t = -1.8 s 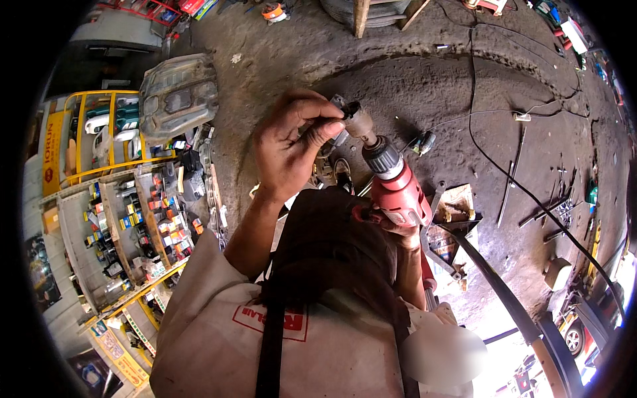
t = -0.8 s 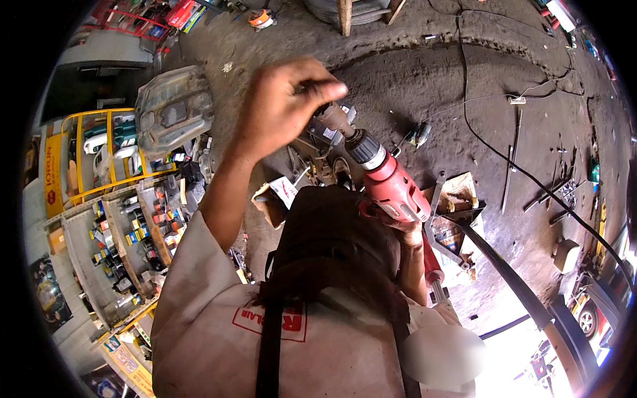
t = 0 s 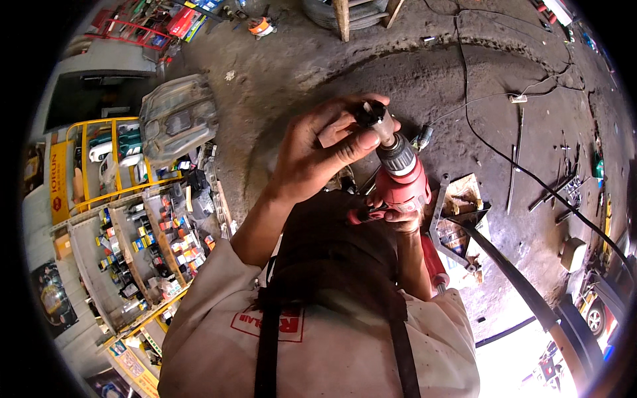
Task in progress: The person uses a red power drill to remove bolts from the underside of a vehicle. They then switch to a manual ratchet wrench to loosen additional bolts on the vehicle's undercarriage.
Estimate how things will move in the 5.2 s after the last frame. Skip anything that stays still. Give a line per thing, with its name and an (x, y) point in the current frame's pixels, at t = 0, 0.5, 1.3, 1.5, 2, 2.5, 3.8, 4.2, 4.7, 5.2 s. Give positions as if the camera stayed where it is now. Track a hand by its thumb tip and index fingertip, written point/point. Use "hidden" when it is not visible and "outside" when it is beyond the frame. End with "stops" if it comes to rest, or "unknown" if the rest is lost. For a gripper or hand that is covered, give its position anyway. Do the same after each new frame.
red corded power drill: (402, 181) (405, 181) (417, 184) (419, 184) (421, 183) (418, 180) (221, 167) (159, 207) (76, 307) (72, 345)
left hand: (374, 139)/(380, 101) (405, 163)/(403, 123) (430, 176)/(428, 152) (430, 170)/(426, 151) (429, 167)/(425, 142) (419, 160)/(412, 138) (187, 190)/(189, 135) (137, 330)/(95, 173) (181, 348)/(95, 303) (152, 388)/(88, 329)
right hand: (388, 220)/(380, 180) (392, 207)/(386, 162) (405, 208)/(396, 154) (404, 207)/(395, 153) (403, 204)/(395, 153) (398, 203)/(392, 156) (246, 204)/(240, 167) (210, 199)/(213, 146) (130, 272)/(97, 277) (116, 324)/(88, 346)

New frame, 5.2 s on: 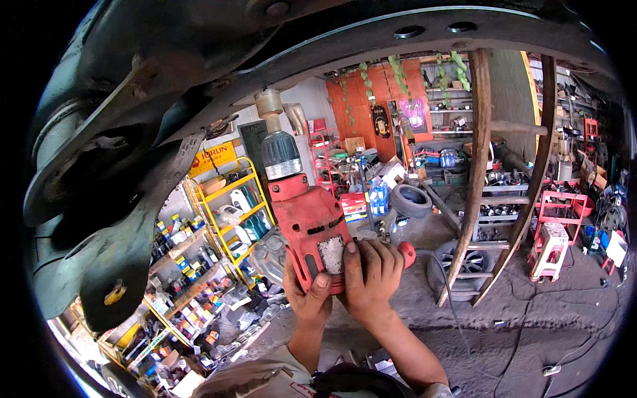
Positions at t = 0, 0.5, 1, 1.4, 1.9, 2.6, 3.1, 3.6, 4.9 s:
red corded power drill: (311, 225) (310, 220) (309, 223) (308, 226) (304, 218) (301, 215) (298, 215) (298, 213) (311, 207)
right hand: (345, 261)/(345, 244) (348, 258)/(348, 241) (368, 258)/(364, 233) (375, 269)/(373, 243) (374, 264)/(376, 244) (370, 257)/(371, 237) (365, 254)/(367, 239) (362, 252)/(365, 239) (381, 258)/(384, 240)

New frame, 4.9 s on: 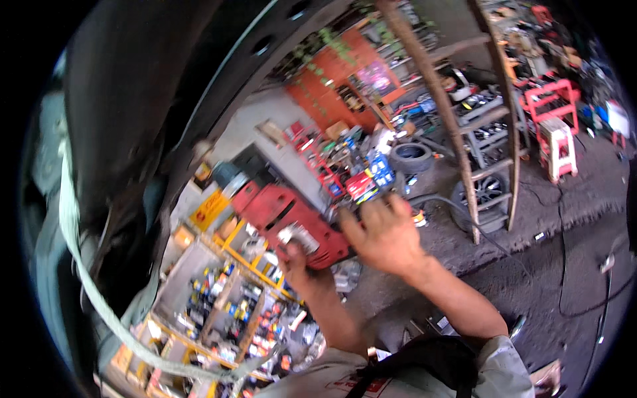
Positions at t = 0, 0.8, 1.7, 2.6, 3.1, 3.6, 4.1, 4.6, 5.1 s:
red corded power drill: (279, 214) (383, 196) (266, 231) (260, 225) (267, 225) (258, 245) (295, 214) (265, 244) (282, 222)
right hand: (357, 230)/(352, 213) (338, 235)/(340, 212) (344, 242)/(341, 226) (336, 240)/(329, 221) (347, 240)/(339, 220) (346, 263)/(346, 252) (377, 212)/(366, 198) (338, 264)/(326, 245) (353, 231)/(337, 203)

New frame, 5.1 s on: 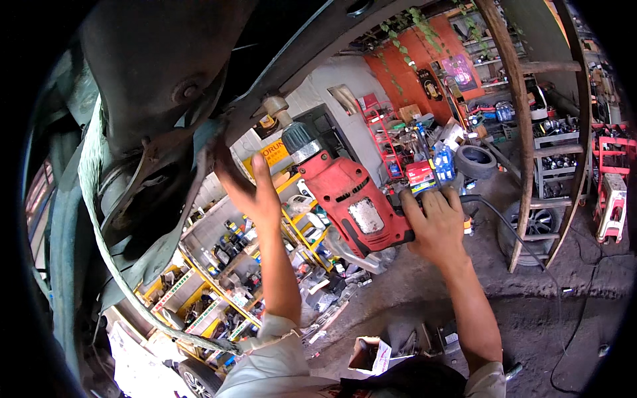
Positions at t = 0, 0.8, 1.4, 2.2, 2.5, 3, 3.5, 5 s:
red corded power drill: (343, 193) (341, 193) (338, 194) (363, 186) (361, 178) (345, 198) (354, 187) (336, 176)
left hand: (257, 155)/(223, 144) (257, 107)/(253, 91) (257, 107)/(243, 89) (255, 99)/(248, 105) (249, 91)/(242, 92) (253, 97)/(242, 107) (280, 164)/(252, 136) (343, 199)/(332, 190)
right hand: (412, 224)/(406, 192) (406, 230)/(402, 195) (404, 239)/(401, 201) (456, 214)/(447, 187) (446, 200)/(437, 177) (431, 233)/(423, 203) (431, 213)/(427, 193) (422, 218)/(413, 199)

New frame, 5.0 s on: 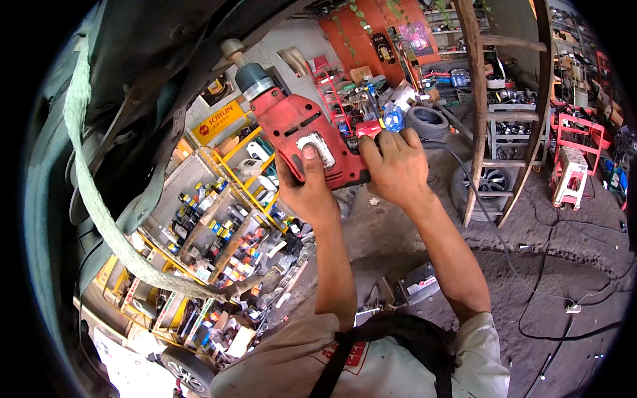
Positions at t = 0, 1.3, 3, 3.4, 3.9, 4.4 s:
red corded power drill: (294, 127) (294, 124) (272, 107) (287, 119) (348, 168) (393, 237)
left hand: (302, 147)/(290, 141) (296, 146)/(293, 140) (270, 128)/(266, 119) (294, 145)/(285, 133) (345, 185)/(342, 173) (385, 213)/(386, 220)
right hand: (377, 165)/(368, 146) (377, 164)/(372, 144) (354, 146)/(354, 131) (370, 154)/(367, 134) (410, 199)/(404, 175) (406, 257)/(413, 240)

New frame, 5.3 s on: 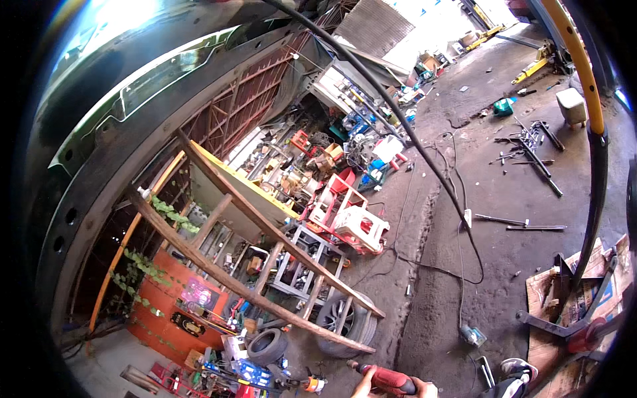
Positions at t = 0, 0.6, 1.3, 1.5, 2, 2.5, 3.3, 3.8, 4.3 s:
red corded power drill: (388, 379) (417, 368) (385, 371) (378, 377) (364, 382) (390, 340) (404, 242) (394, 182) (391, 151)
left hand: (374, 365)/(381, 370) (356, 354)/(362, 355) (320, 364)/(322, 355) (314, 377)/(315, 369) (302, 388)/(306, 379) (342, 331)/(352, 330) (390, 237)/(394, 240) (387, 184)/(390, 188) (387, 153)/(388, 155)
right hand: (401, 395)/(408, 377) (431, 386)/(429, 374) (427, 389)/(425, 376) (415, 390)/(416, 381) (405, 391)/(413, 377) (415, 358)/(429, 350) (397, 241)/(415, 245) (385, 177)/(395, 180) (386, 149)/(394, 149)

